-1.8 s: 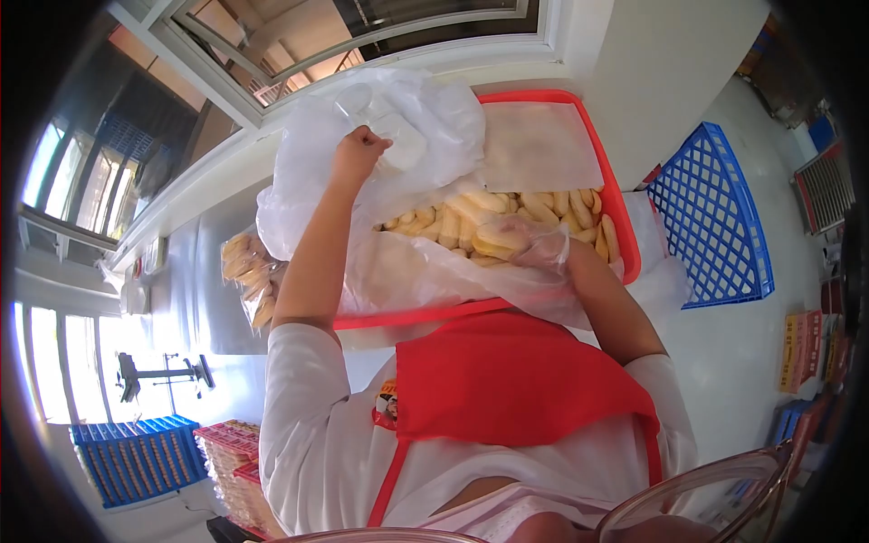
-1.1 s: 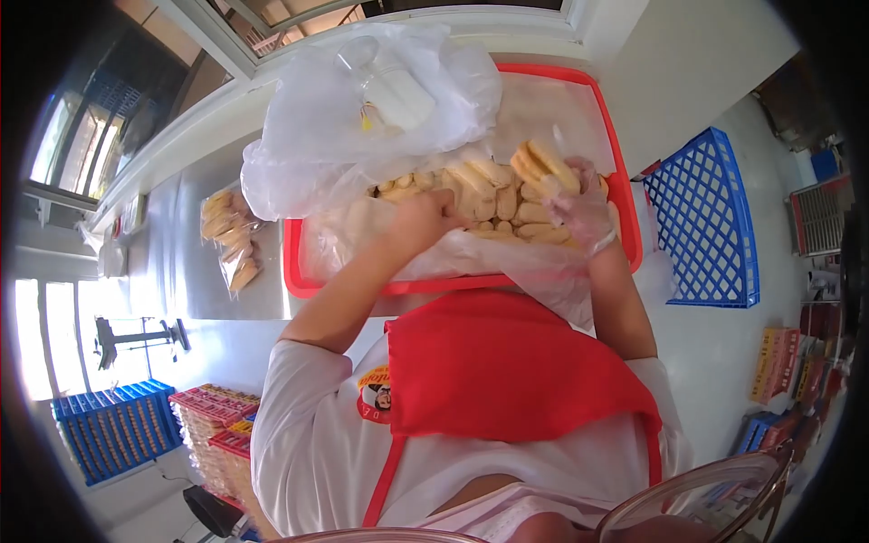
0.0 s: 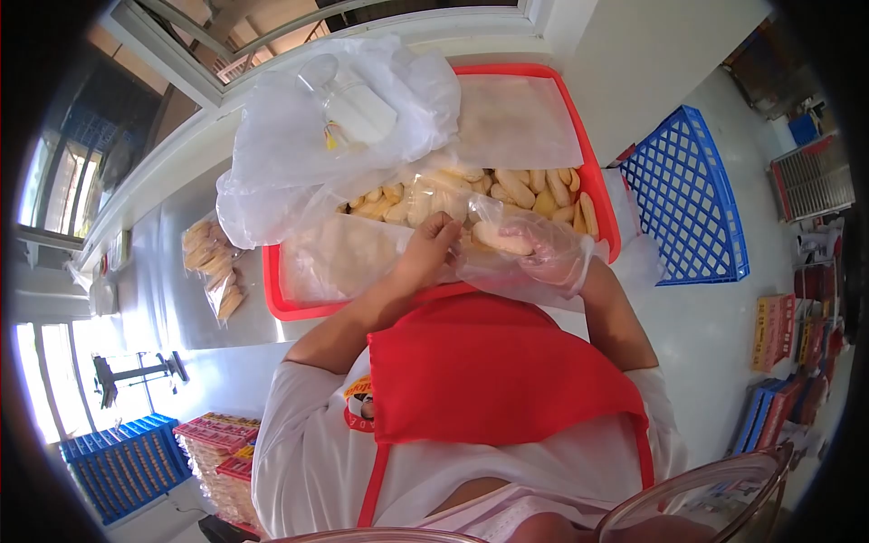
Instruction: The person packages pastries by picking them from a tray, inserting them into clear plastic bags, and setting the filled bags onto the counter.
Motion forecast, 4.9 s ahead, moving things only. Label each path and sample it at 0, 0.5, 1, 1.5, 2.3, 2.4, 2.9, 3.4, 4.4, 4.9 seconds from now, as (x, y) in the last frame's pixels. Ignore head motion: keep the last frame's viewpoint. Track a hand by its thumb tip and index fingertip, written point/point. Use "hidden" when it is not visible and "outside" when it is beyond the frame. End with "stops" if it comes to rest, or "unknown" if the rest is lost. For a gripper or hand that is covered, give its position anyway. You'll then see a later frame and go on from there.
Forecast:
clear plastic bag: (441, 197) (443, 195) (424, 203) (437, 193) (427, 187) (423, 189) (404, 197) (339, 177) (344, 177) (353, 178)
stack of oblong pastries: (500, 236) (493, 235) (482, 236) (449, 189) (426, 202) (418, 202) (401, 212) (339, 199) (344, 197) (349, 196)
left hand: (461, 232)/(455, 236) (459, 226)/(454, 220) (479, 256)/(482, 255) (461, 244)/(452, 218) (423, 186)/(418, 154) (415, 186)/(419, 161) (394, 199)/(407, 183) (319, 196)/(330, 173) (326, 189)/(334, 170) (330, 189)/(341, 169)
right hand: (526, 255)/(509, 229) (515, 255)/(503, 229) (486, 256)/(485, 233) (462, 233)/(457, 197) (446, 241)/(446, 190) (452, 250)/(447, 198) (457, 262)/(438, 221) (503, 199)/(498, 171) (541, 153)/(540, 128) (516, 197)/(506, 165)

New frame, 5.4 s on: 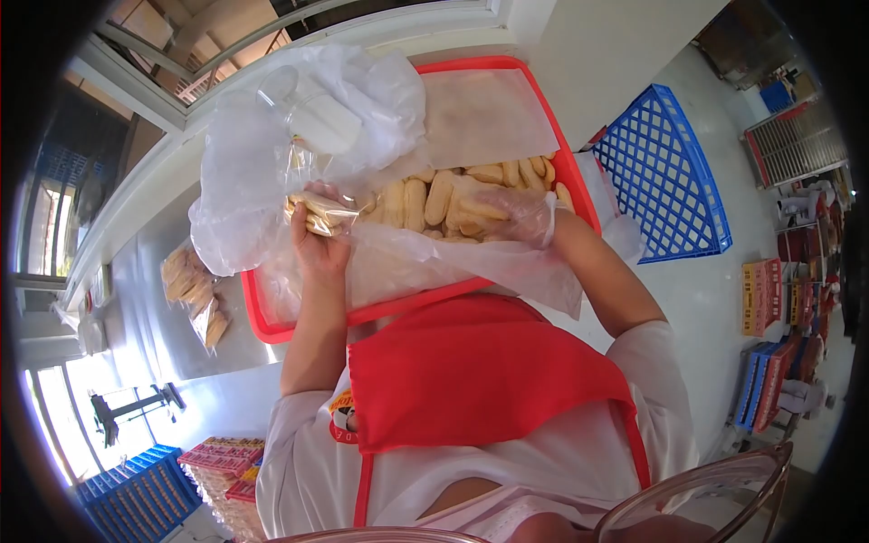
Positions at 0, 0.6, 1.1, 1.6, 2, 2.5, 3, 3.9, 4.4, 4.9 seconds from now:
clear plastic bag: (319, 194) (320, 195) (322, 194) (323, 193) (322, 193) (330, 188) (373, 182) (432, 206) (429, 208) (423, 221)
stack of oblong pastries: (318, 213) (319, 214) (321, 213) (322, 212) (321, 213) (329, 211) (370, 207) (420, 234) (427, 239) (434, 249)
stack of oblong pastries: (481, 208) (498, 202) (506, 215) (513, 217) (512, 231) (496, 204) (449, 191) (451, 196) (455, 193) (415, 204)
left hand: (298, 209)/(306, 186) (297, 208)/(308, 186) (301, 207)/(308, 186) (303, 207)/(312, 185) (302, 207)/(311, 187) (308, 206)/(318, 179) (353, 201)/(357, 168) (348, 193)/(373, 172) (346, 191)/(386, 177) (410, 226)/(396, 188)
right hand: (489, 236)/(477, 200) (508, 232)/(499, 197) (517, 238)/(512, 205) (521, 240)/(528, 214) (525, 251)/(526, 222) (502, 228)/(513, 197) (465, 238)/(472, 179) (473, 223)/(473, 182) (470, 220)/(471, 167) (469, 217)/(457, 182)

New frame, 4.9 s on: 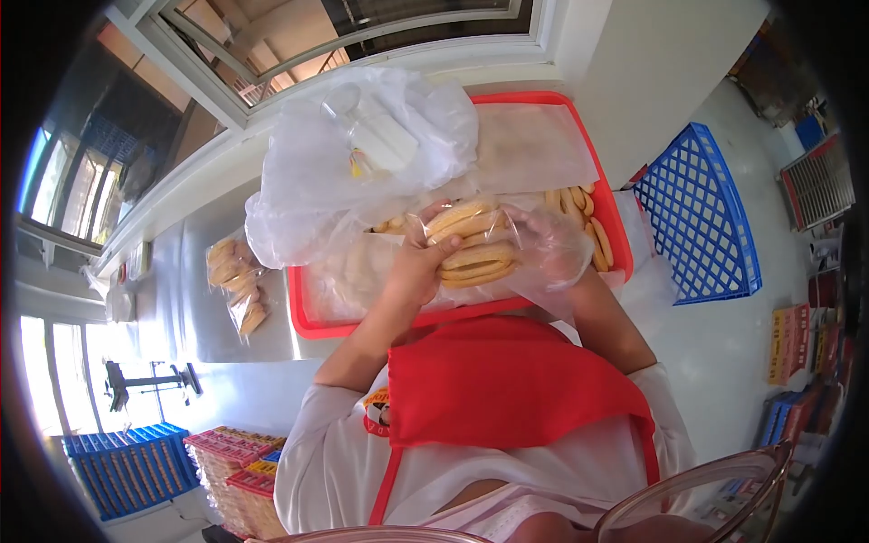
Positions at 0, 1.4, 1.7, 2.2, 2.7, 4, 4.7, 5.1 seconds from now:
clear plastic bag: (468, 240) (245, 308) stops
stack of oblong pastries: (477, 265) (242, 317) (242, 317) hidden hidden hidden hidden hidden
stack of oblong pastries: (463, 221) (235, 299) (235, 299) hidden hidden hidden hidden hidden
clear plastic bag: hidden hidden hidden (376, 136) (434, 221) (374, 189) stops
left hand: (458, 239)/(447, 205) (219, 302)/(196, 301) (336, 209)/(337, 200) (386, 167)/(389, 164) (435, 240)/(435, 245) (390, 219)/(390, 206) stops
right hand: (510, 238)/(503, 204) (568, 219)/(574, 206) (536, 234)/(537, 227) (542, 235)/(542, 229) (514, 245)/(523, 241) (489, 226)/(509, 196) (511, 239)/(493, 217) (534, 232)/(527, 222)

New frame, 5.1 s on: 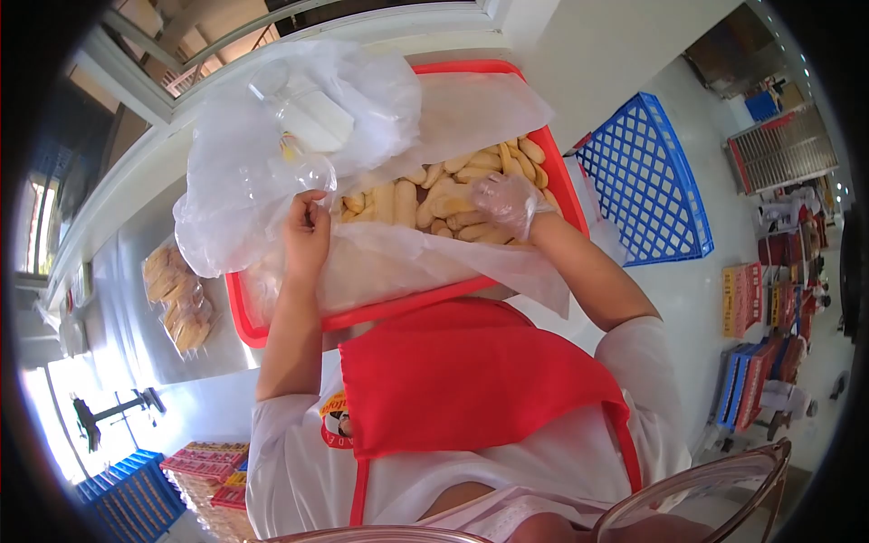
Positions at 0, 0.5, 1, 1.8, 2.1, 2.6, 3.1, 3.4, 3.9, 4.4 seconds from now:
clear plastic bag: (304, 176) (277, 183) (289, 180) (296, 179) (314, 177) (311, 176) (311, 175) (306, 175) (312, 174) (314, 174)
right hand: (484, 209)/(475, 198) (469, 218)/(454, 195) (469, 224)/(451, 206) (484, 225)/(478, 203) (498, 222)/(487, 198) (492, 211)/(499, 195) (520, 167)/(517, 163) (521, 167)/(512, 160) (497, 215)/(490, 200) (500, 229)/(494, 204)

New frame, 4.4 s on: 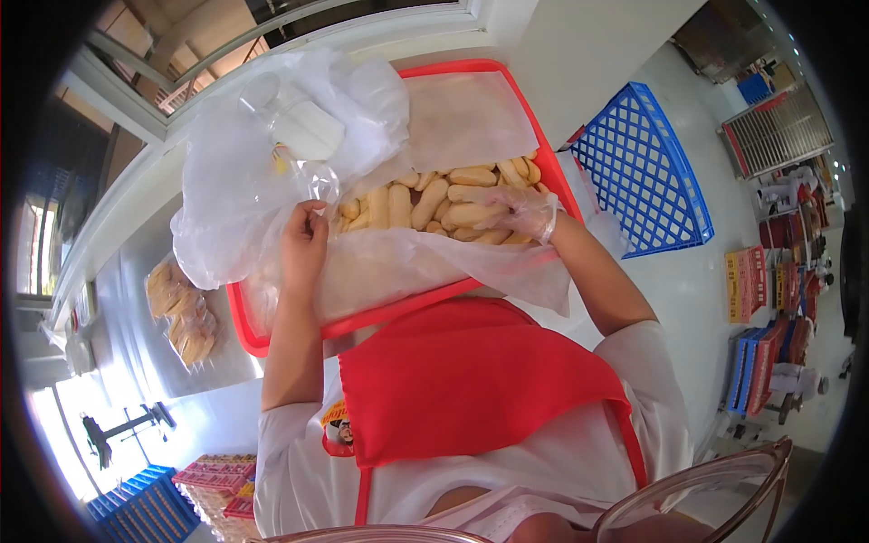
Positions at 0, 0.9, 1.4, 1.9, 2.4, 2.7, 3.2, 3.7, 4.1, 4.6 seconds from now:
clear plastic bag: (307, 183) (368, 205) (407, 224) (399, 220) (343, 247) (375, 221) (365, 211) (357, 223) (361, 221) (382, 201)
stack of oblong pastries: (474, 213) (442, 199) (474, 231) (476, 231) (443, 252) (409, 237) (379, 228) (368, 234) (367, 227) (384, 214)
left hand: (323, 220)/(324, 209) (388, 226)/(394, 226) (435, 264)/(439, 260) (423, 247)/(433, 238) (415, 252)/(426, 232) (419, 263)/(430, 246) (409, 253)/(430, 241) (434, 268)/(455, 255) (466, 285)/(490, 277) (357, 202)/(370, 179)
right hand: (494, 227)/(488, 203) (465, 223)/(459, 191) (495, 251)/(491, 215) (499, 262)/(496, 228) (459, 281)/(439, 272) (432, 266)/(420, 235) (423, 266)/(405, 253) (417, 265)/(396, 233) (428, 221)/(401, 208) (405, 250)/(410, 195)

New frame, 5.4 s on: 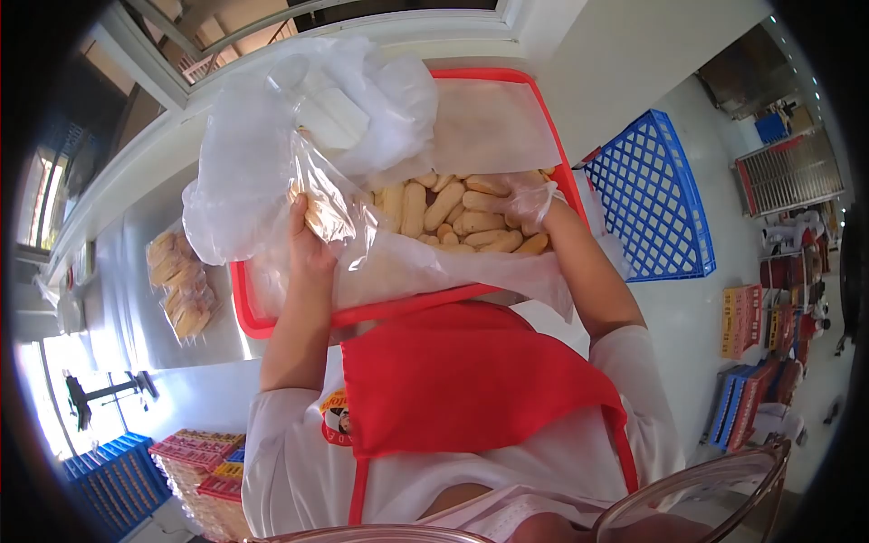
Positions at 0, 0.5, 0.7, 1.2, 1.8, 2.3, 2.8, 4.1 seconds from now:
stack of oblong pastries: (489, 185) (487, 183) (484, 183) (479, 192) (483, 203) (484, 193) (485, 203) (487, 238)
right hand: (488, 204)/(485, 169) (488, 192)/(487, 154) (484, 177)/(481, 146) (477, 178)/(461, 168) (505, 168)/(489, 153) (489, 201)/(485, 164) (498, 220)/(489, 193) (503, 277)/(491, 239)

